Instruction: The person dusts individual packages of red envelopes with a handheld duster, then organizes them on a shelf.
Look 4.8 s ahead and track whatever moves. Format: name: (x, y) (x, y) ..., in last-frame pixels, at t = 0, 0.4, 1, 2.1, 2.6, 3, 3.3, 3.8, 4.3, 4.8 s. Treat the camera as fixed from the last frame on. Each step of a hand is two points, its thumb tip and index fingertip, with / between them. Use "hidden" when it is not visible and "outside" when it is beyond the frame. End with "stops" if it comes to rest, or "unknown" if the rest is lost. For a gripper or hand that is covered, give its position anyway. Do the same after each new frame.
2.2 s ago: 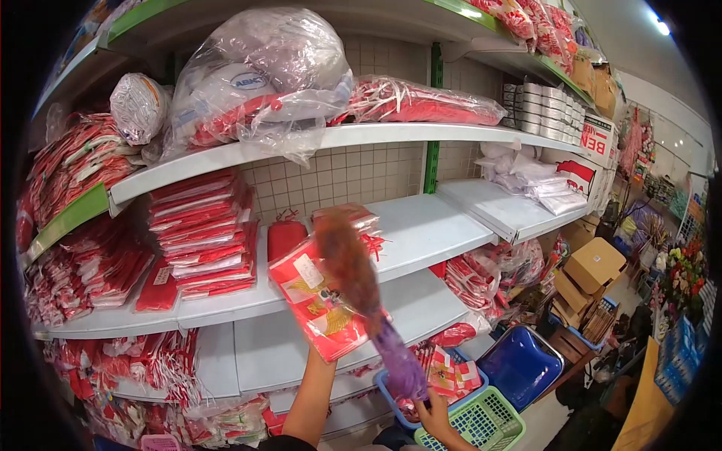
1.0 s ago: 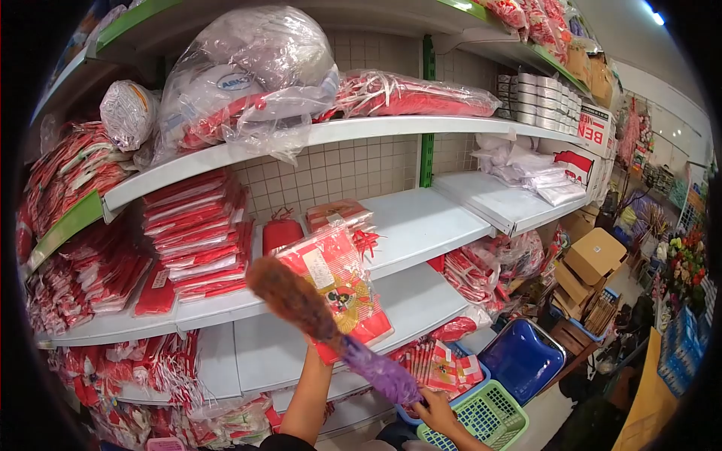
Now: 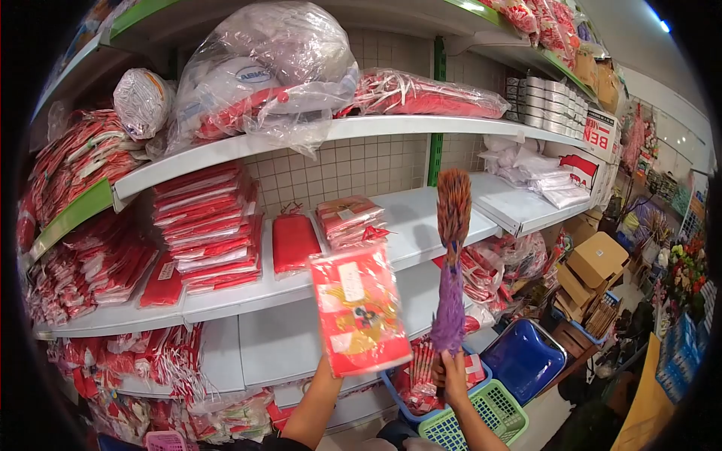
purple and brown feather duster: (451, 282) (455, 263) (353, 319) (384, 310) (366, 338) (357, 330) (438, 246) (425, 230) stops
red and white packet with gold emblem: (360, 310) (416, 320) (402, 304) (370, 305) (360, 298) (373, 301) (373, 313) (352, 305) (358, 271) (353, 190)
left hand: (340, 312)/(361, 303) (364, 308)/(375, 301) (368, 326)/(391, 326) (340, 313)/(378, 304) (314, 310)/(342, 296) (338, 309)/(369, 299) (338, 313)/(366, 300) (322, 306)/(352, 292) (317, 278)/(360, 267) (306, 220)/(306, 201)
right hand: (443, 354)/(442, 359) (436, 348)/(446, 332) (415, 381)/(425, 360) (429, 373)/(435, 355) (423, 394)/(424, 380) (429, 376)/(431, 361) (448, 322)/(458, 300) (437, 264)/(448, 241) (379, 338)/(365, 311) (370, 201)/(380, 178)

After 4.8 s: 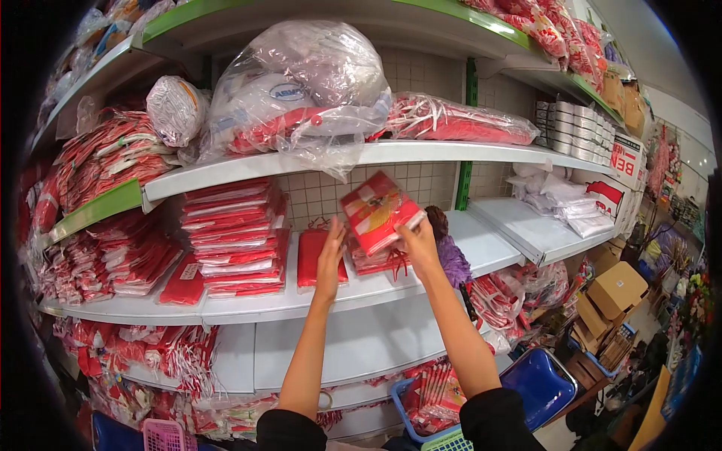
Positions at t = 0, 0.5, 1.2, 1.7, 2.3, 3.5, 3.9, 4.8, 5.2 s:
red and white packet with gold emblem: (381, 212) (378, 227) stops
red and white packet with gold emblem: hidden hidden hidden hidden (478, 375) (476, 386) (504, 371) (413, 353) (375, 347)
left hand: (333, 240)/(334, 220) (364, 259)/(354, 235) (364, 263)/(358, 241) (364, 263)/(363, 237) (455, 378)/(466, 367) (453, 404)/(449, 396) (456, 385)/(470, 398) (363, 347)/(386, 338) (338, 350)/(357, 339)
right hand: (397, 225)/(408, 203) (390, 233)/(411, 219) (391, 239)/(405, 228) (405, 300)/(417, 282) (474, 406)/(482, 400) (477, 402)/(479, 396) (520, 377)/(515, 368) (495, 289)/(482, 299) (455, 326)/(450, 328)

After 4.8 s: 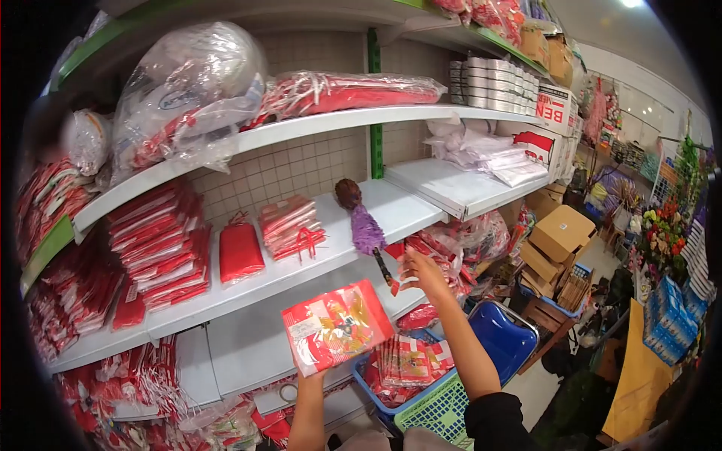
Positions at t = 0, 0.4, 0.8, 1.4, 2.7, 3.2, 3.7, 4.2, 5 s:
purple and brown feather duster: (364, 227) (364, 234) (360, 349) (374, 343) (332, 353) (396, 319) (386, 315) (395, 312) (437, 252)
red and white packet with gold emblem: (337, 327) (303, 328) (324, 317) (342, 324) (368, 317) (334, 316) (358, 323) (349, 324) (421, 349)
left hand: (292, 330)/(312, 317) (274, 338)/(288, 323) (292, 330)/(307, 317) (305, 334)/(319, 323) (316, 333)/(339, 327) (306, 323)/(322, 314) (327, 328)/(339, 321) (323, 331)/(334, 322) (338, 335)/(354, 330)
right hand: (409, 250)/(399, 262) (374, 293)/(370, 296) (413, 386)/(419, 387) (418, 388)/(424, 390) (393, 395)/(396, 396) (420, 380)/(424, 385) (418, 375)/(421, 382) (423, 369)/(426, 370) (436, 342)/(442, 341)

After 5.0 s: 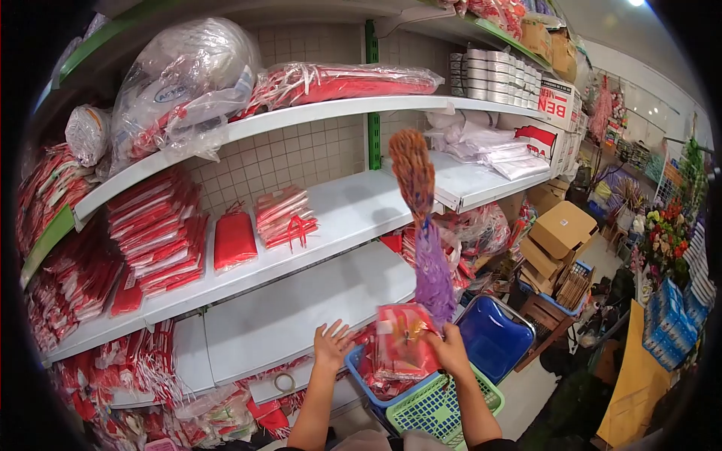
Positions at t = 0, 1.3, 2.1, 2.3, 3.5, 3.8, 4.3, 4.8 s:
purple and brown feather duster: (428, 242) (363, 320) (322, 361) (373, 294) (349, 212) stops
red and white packet with gold emblem: (406, 341) (343, 327) (339, 320) (328, 328) (291, 317) (300, 316) (292, 277) (279, 252)
left hand: (327, 324)/(345, 320) (314, 333)/(334, 322) (305, 330)/(323, 317) (302, 332)/(321, 318) (259, 324)/(275, 306) (261, 322)/(277, 304) (283, 310)/(311, 305) (237, 229)/(265, 221)
right hand: (424, 334)/(431, 334) (417, 365)/(424, 367) (395, 387)/(401, 378) (401, 363)/(406, 357) (372, 232)/(369, 228) (339, 268)/(340, 258) (336, 294)/(323, 277) (314, 295)/(299, 282)

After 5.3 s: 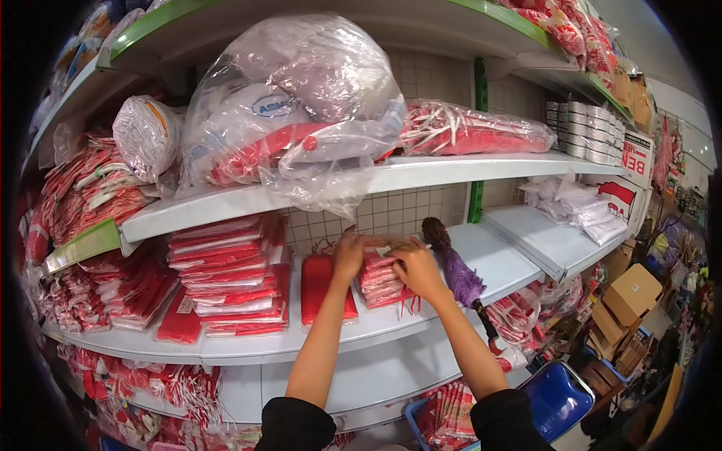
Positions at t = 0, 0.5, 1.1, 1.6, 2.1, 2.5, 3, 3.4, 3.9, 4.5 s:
red and white packet with gold emblem: (472, 415) (472, 415) (472, 415) (472, 415) (472, 415) (471, 411) (481, 410) (512, 394) (482, 402) (407, 374)
left hand: (358, 237)/(350, 226) (384, 253)/(381, 246) (406, 288)/(399, 268) (488, 395)/(499, 380) (455, 444)/(459, 424) (444, 448)/(447, 430) (461, 418)/(457, 420) (475, 395)/(493, 402) (463, 377)/(488, 377) (367, 353)/(396, 340)
right hand: (396, 263)/(392, 256) (394, 278)/(390, 261) (416, 322)/(416, 296) (485, 399)/(493, 379) (468, 447)/(470, 434) (457, 446)/(456, 435) (499, 418)/(497, 415) (520, 421)/(517, 418) (512, 432)/(510, 420) (486, 301)/(488, 304)

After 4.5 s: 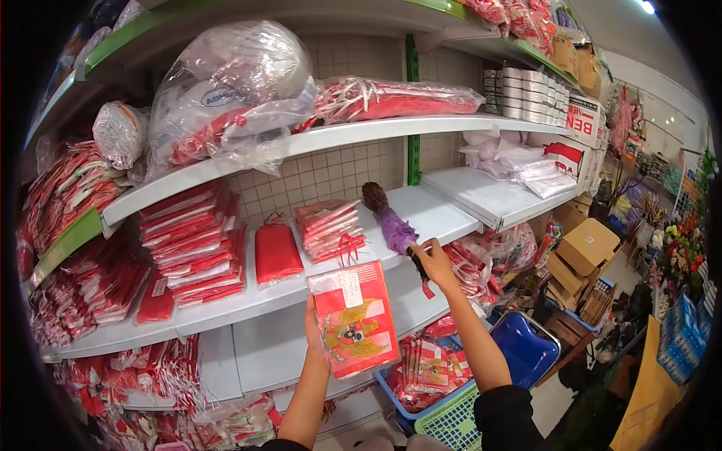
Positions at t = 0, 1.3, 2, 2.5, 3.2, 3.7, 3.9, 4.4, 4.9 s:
purple and brown feather duster: (395, 229) (360, 325) (382, 365) (441, 336) (439, 328) (402, 380) (429, 353) (491, 292) (489, 277)
red and white packet with gold emblem: (353, 319) (375, 307) (392, 315) (398, 316) (418, 331) (410, 319) (414, 327) (437, 360) (453, 363)
left hand: (308, 295)/(334, 283) (322, 288)/(345, 285) (342, 324)/(360, 316) (362, 312)/(390, 294) (382, 314)/(412, 304) (368, 319)/(396, 307) (369, 314)/(405, 301) (416, 331)/(427, 332) (442, 339)/(427, 323)
right hand: (416, 245)/(421, 250) (401, 381)/(403, 380) (434, 397)/(434, 394) (440, 396)/(438, 395) (458, 398)/(457, 397) (462, 408)/(464, 406) (466, 401)/(467, 398) (492, 364)/(481, 371) (478, 357)/(475, 349)

